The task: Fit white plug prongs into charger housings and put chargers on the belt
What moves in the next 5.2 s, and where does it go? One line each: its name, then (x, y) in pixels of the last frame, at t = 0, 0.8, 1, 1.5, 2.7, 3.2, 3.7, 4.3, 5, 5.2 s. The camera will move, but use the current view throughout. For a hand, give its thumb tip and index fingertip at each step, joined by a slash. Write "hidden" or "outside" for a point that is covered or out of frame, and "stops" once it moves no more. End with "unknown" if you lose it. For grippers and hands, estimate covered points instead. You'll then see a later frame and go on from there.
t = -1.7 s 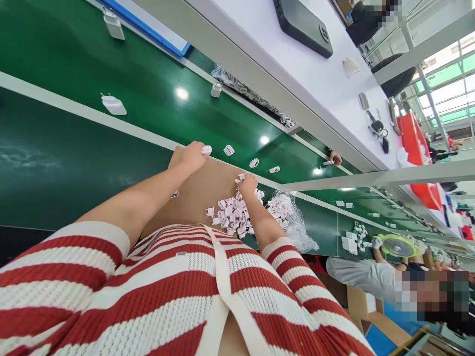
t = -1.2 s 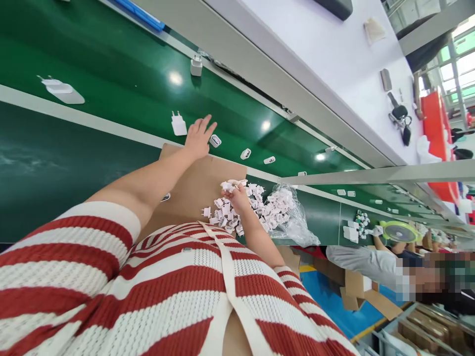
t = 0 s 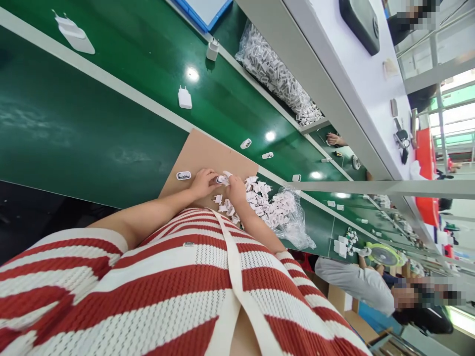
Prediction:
white charger housing: (220, 179) (219, 179) (219, 182) (218, 131) (137, 50) stops
white charger housing: (246, 143) (246, 143) (246, 143) (246, 143) (236, 177) (217, 186) (216, 185) (215, 182) (239, 110) (174, 66)
white plug prong insert: hidden hidden hidden (234, 194) (234, 186) (223, 185) (219, 181) (217, 180) hidden hidden
left hand: (220, 183)/(221, 178) (217, 183)/(220, 180) (217, 183)/(219, 180) (210, 138)/(206, 135) (218, 178)/(221, 173) (216, 184)/(217, 179) (216, 184)/(217, 180) (215, 185)/(218, 181) (216, 126)/(215, 124) (213, 121)/(207, 106)
right hand: (230, 186)/(223, 178) (223, 184)/(218, 181) (221, 183)/(217, 180) (234, 198)/(235, 194) (234, 187)/(236, 183) (223, 190)/(224, 187) (224, 185)/(219, 186) (220, 186)/(217, 187) (228, 193)/(226, 187) (227, 189)/(229, 187)

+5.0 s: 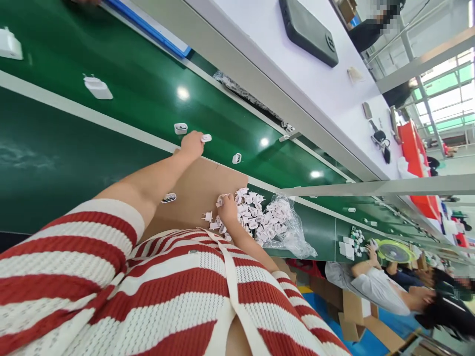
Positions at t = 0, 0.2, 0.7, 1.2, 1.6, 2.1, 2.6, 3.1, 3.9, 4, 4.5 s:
white charger housing: (206, 137) (127, 110) stops
white charger housing: (180, 128) (180, 128) (188, 139) (208, 199) (206, 200) (205, 201) (206, 197) (207, 136) (142, 105) stops
white charger housing: (237, 158) (237, 158) (237, 158) (237, 158) (237, 158) (237, 158) (237, 158) (237, 158) (207, 180) (210, 199) (206, 206)
white plug prong insert: (220, 202) (222, 206) (224, 201) (218, 199) (210, 196) (209, 198) hidden hidden hidden hidden hidden
white plug prong insert: hidden hidden hidden hidden hidden hidden hidden (209, 213) (222, 206) (221, 211) (213, 201)
left hand: (203, 143)/(203, 141) (200, 139)/(192, 125) (194, 144)/(189, 136) (209, 200)/(210, 195) (208, 200)/(210, 196) (207, 202)/(210, 198) (208, 197)/(209, 194) (204, 141)/(203, 136) (203, 176)/(205, 168) (207, 196)/(212, 188) (208, 203)/(210, 198)
right hand: (222, 207)/(220, 202) (220, 204)/(223, 202) (222, 201)/(221, 194) (227, 205)/(219, 199) (216, 200)/(210, 201) (212, 202)/(208, 200) (214, 204)/(214, 194) (211, 220)/(208, 214) (222, 207)/(222, 201) (220, 207)/(219, 203) (219, 207)/(214, 207)

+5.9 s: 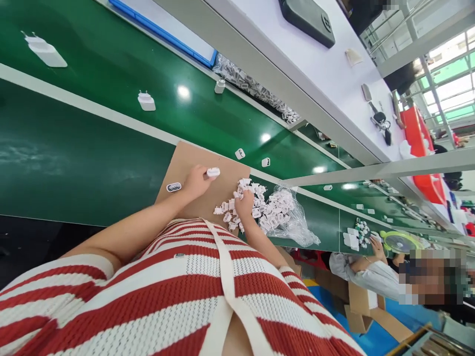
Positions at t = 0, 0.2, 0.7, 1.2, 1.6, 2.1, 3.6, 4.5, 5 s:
white charger housing: (213, 172) (211, 140) (187, 122) stops
white charger housing: (240, 153) (240, 153) (240, 153) (228, 160) (215, 193) (213, 195) (211, 194) (209, 194) (212, 184)
white plug prong insert: hidden (240, 184) (237, 183) (235, 190) (231, 192) (223, 195) (216, 195) (212, 195) hidden
left hand: (212, 176)/(211, 172) (208, 147)/(206, 143) (214, 148)/(213, 126) (219, 167)/(220, 163) (212, 197)/(212, 191) (213, 197)/(214, 192) (212, 198)/(213, 194) (211, 199)/(213, 195) (213, 187)/(215, 183)
right hand: (237, 194)/(238, 188) (242, 190)/(242, 186) (237, 190)/(233, 184) (233, 189)/(235, 187) (228, 191)/(229, 191) (221, 196)/(221, 194) (219, 199)/(217, 201) (217, 198)/(214, 199) (219, 209)/(219, 202)

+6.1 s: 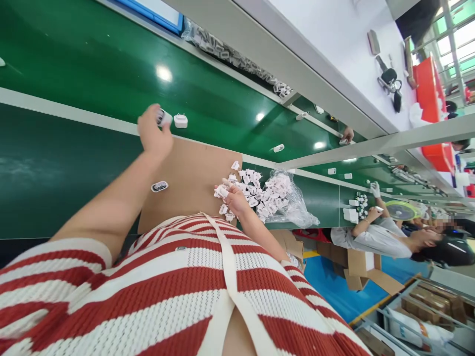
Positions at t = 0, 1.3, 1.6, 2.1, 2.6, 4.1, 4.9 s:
white charger housing: (163, 118) (196, 191) (195, 192) (196, 191) (197, 191) (199, 190) (183, 119)
white plug prong insert: (221, 191) (210, 188) (206, 187) (203, 186) (204, 187) (204, 187) hidden
left hand: (170, 130)/(160, 111) (203, 192)/(205, 184) (203, 192)/(204, 184) (202, 191)/(204, 186) (202, 192)/(204, 187) (203, 192)/(205, 188) (187, 123)/(182, 121)
right hand: (220, 189)/(221, 183) (209, 190)/(207, 187) (210, 191)/(206, 191) (206, 190)/(205, 191) (206, 190)/(205, 191) (206, 189)/(202, 189) (236, 174)/(233, 164)

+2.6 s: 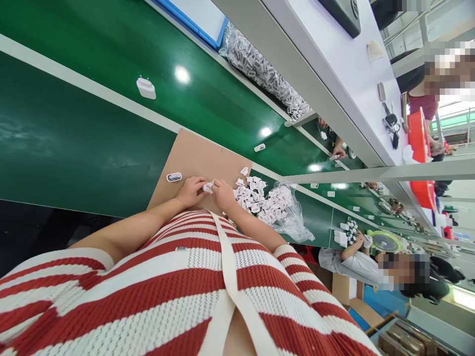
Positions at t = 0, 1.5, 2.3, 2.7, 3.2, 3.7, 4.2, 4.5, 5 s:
white charger housing: (208, 187) (208, 187) (204, 119) (185, 110) stops
white charger housing: (259, 147) (259, 147) (259, 147) (259, 147) (218, 176) (211, 183) (210, 183) stops
white plug prong insert: hidden hidden (239, 174) (237, 181) (231, 185) (214, 182) (212, 182) (213, 183) hidden
left hand: (207, 191)/(209, 186) (208, 191)/(210, 187) (206, 124)/(201, 122) (222, 134)/(217, 115) (213, 179)/(218, 175) (212, 186)/(213, 183) (211, 187)/(213, 183) (211, 186)/(213, 183) (211, 187)/(214, 173)
right hand: (211, 189)/(209, 190) (211, 188)/(208, 187) (241, 179)/(240, 169) (233, 183)/(239, 175) (229, 185)/(229, 182) (218, 185)/(213, 186) (215, 187)/(211, 187) (216, 186)/(212, 187) (220, 189)/(219, 176)

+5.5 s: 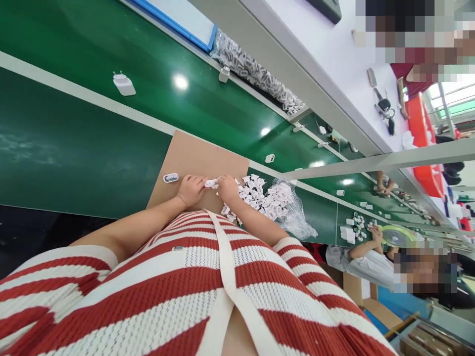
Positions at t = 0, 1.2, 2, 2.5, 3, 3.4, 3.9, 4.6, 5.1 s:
white charger housing: (210, 183) (125, 95) stops
white charger housing: (171, 178) hidden (199, 183) (199, 183) (200, 183) (199, 183) (201, 182) (184, 112) (172, 105)
white charger housing: (269, 158) (269, 158) (269, 158) (269, 158) (269, 158) (269, 158) (269, 158) (269, 158) (200, 119)
white plug prong insert: hidden (220, 179) (211, 183) (201, 181) (202, 181) (201, 182) hidden hidden hidden
right hand: (220, 186)/(216, 187) (222, 178)/(220, 175) (206, 183)/(208, 182) (205, 184)/(203, 187) (205, 185)/(203, 187) (205, 185)/(202, 187) (207, 188)/(206, 183) (220, 196)/(222, 188) (224, 196)/(224, 191)

